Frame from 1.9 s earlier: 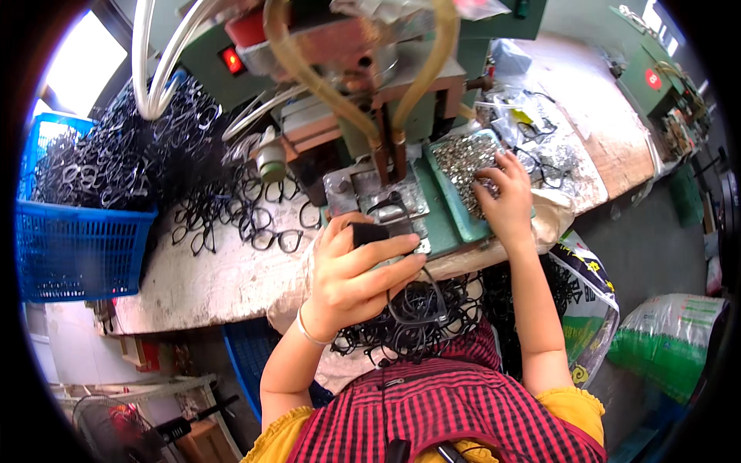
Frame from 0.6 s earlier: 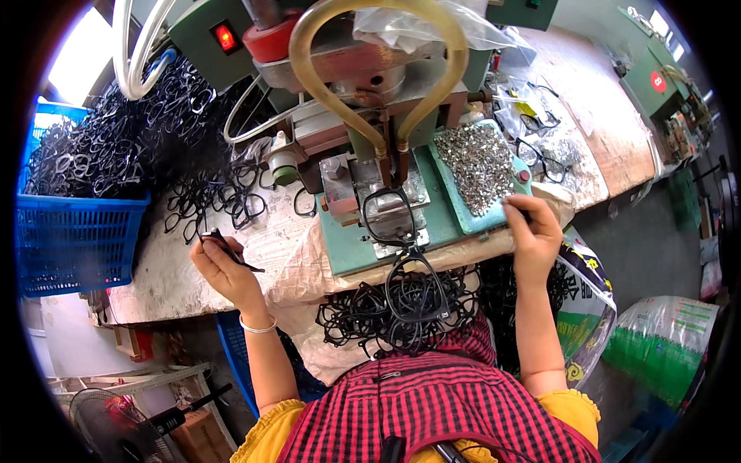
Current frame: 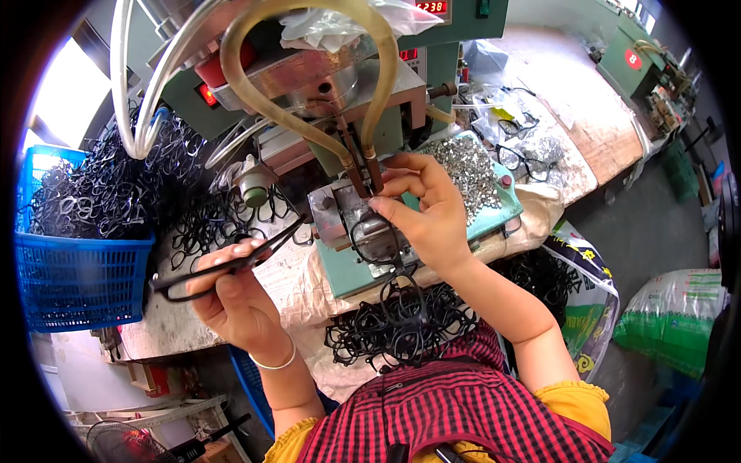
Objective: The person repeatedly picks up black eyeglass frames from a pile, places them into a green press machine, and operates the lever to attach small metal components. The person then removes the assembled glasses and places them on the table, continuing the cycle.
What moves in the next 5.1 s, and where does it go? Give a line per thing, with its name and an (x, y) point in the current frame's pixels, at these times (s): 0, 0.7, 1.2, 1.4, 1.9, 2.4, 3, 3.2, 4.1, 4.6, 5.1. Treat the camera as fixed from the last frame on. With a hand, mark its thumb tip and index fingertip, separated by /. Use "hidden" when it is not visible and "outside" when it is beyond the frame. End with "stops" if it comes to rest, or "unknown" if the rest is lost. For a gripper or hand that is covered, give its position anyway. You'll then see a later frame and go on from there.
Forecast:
black eyeglass frame: (232, 265) (391, 266) (391, 268) (391, 268) (391, 268) (391, 268) hidden hidden hidden hidden hidden
black eyeglass frame: hidden hidden hidden hidden (266, 257) (267, 260) (396, 269) stops
left hand: (220, 283)/(226, 266) (390, 284)/(401, 273) (242, 299)/(227, 289) (234, 230)/(229, 232) (270, 252)/(265, 252) (262, 256)/(259, 253) (401, 278)/(406, 267) (399, 278)/(408, 265) (230, 247)/(229, 236) (259, 236)/(264, 222) (247, 270)/(250, 244)
right hand: (379, 203)/(391, 164) (465, 191)/(466, 183) (473, 174)/(472, 167) (444, 171)/(443, 163) (481, 210)/(482, 203) (392, 198)/(401, 164) (458, 187)/(457, 175) (464, 189)/(467, 180) (451, 157)/(453, 151) (451, 190)/(448, 180) (380, 200)/(395, 154)

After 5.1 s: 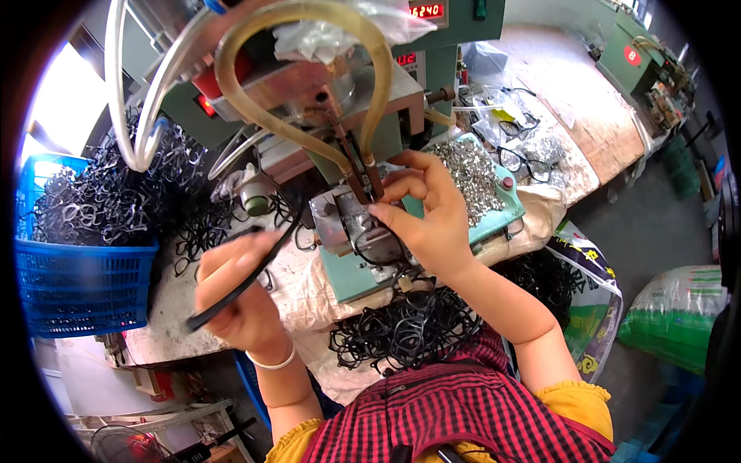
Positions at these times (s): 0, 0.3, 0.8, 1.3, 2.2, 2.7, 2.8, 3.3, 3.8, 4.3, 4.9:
black eyeglass frame: (252, 273) (332, 298) (409, 267) (406, 269) (406, 269) hidden hidden hidden hidden hidden hidden
black eyeglass frame: hidden hidden hidden hidden (244, 241) (213, 266) (286, 307) (390, 271) stops
black eyeglass frame: hidden hidden hidden hidden hidden hidden hidden (235, 264) (235, 264) (226, 267) (265, 271)
left hand: (248, 281)/(249, 256) (354, 269)/(351, 268) (401, 280)/(404, 271) (206, 294)/(201, 287) (261, 240)/(241, 230) (201, 246)/(228, 226) (277, 269)/(297, 267) (397, 249)/(411, 262) (201, 303)/(210, 300) (235, 261)/(232, 257) (260, 264)/(272, 271)
right hand: (379, 208)/(393, 161) (400, 221)/(400, 175) (449, 198)/(449, 190) (479, 177)/(478, 170) (403, 195)/(410, 173) (376, 218)/(388, 172) (380, 231)/(388, 173) (454, 194)/(456, 186) (470, 176)/(471, 170) (491, 201)/(490, 193) (407, 198)/(405, 191)

